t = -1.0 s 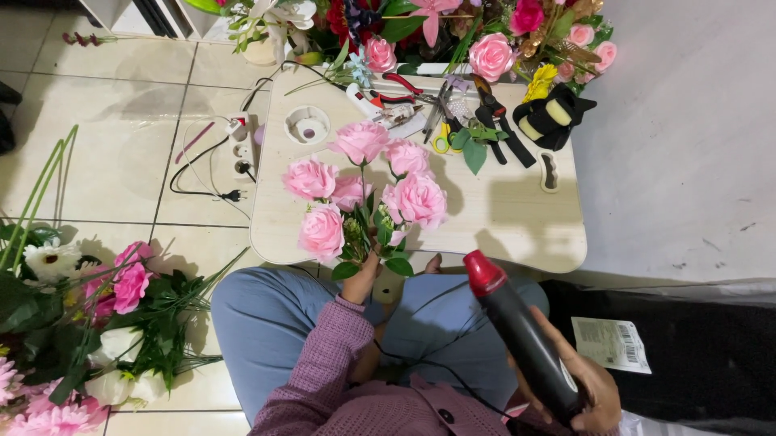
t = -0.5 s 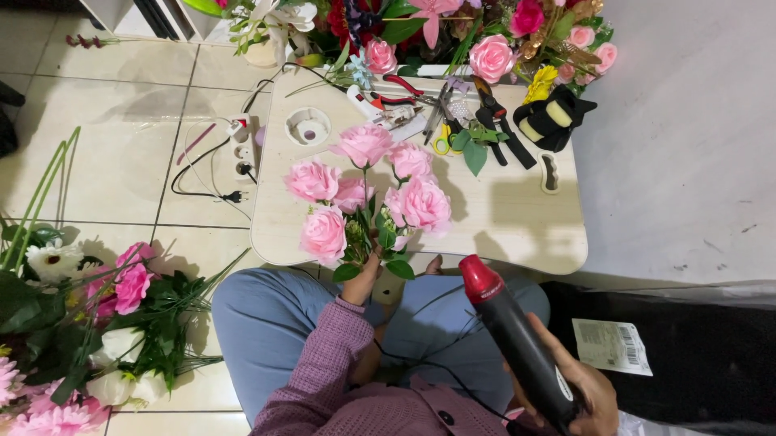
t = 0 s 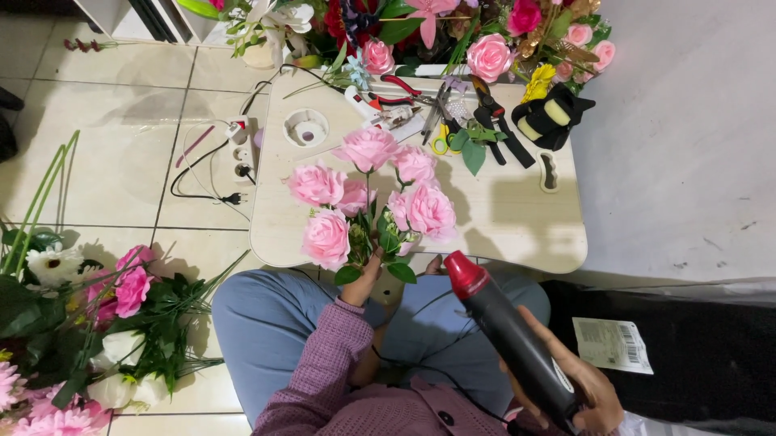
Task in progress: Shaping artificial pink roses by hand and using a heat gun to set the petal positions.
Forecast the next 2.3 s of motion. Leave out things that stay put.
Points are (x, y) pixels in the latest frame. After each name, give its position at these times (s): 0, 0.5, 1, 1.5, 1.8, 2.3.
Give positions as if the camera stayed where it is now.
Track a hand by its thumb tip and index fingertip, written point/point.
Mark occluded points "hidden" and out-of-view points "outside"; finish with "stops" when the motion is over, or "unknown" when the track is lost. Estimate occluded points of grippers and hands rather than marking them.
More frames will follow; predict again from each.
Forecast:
bunch of artificial pink roses: (369, 203) (362, 202) (358, 200) stops
black heat gun with red nozzle: (510, 339) (521, 345) (515, 340) (507, 338) (505, 339) (501, 250)
right hand: (589, 424)/(520, 309) (582, 435)/(533, 318) (574, 430)/(524, 311) (561, 426)/(513, 312) (561, 427)/(512, 312) (490, 300)/(520, 233)

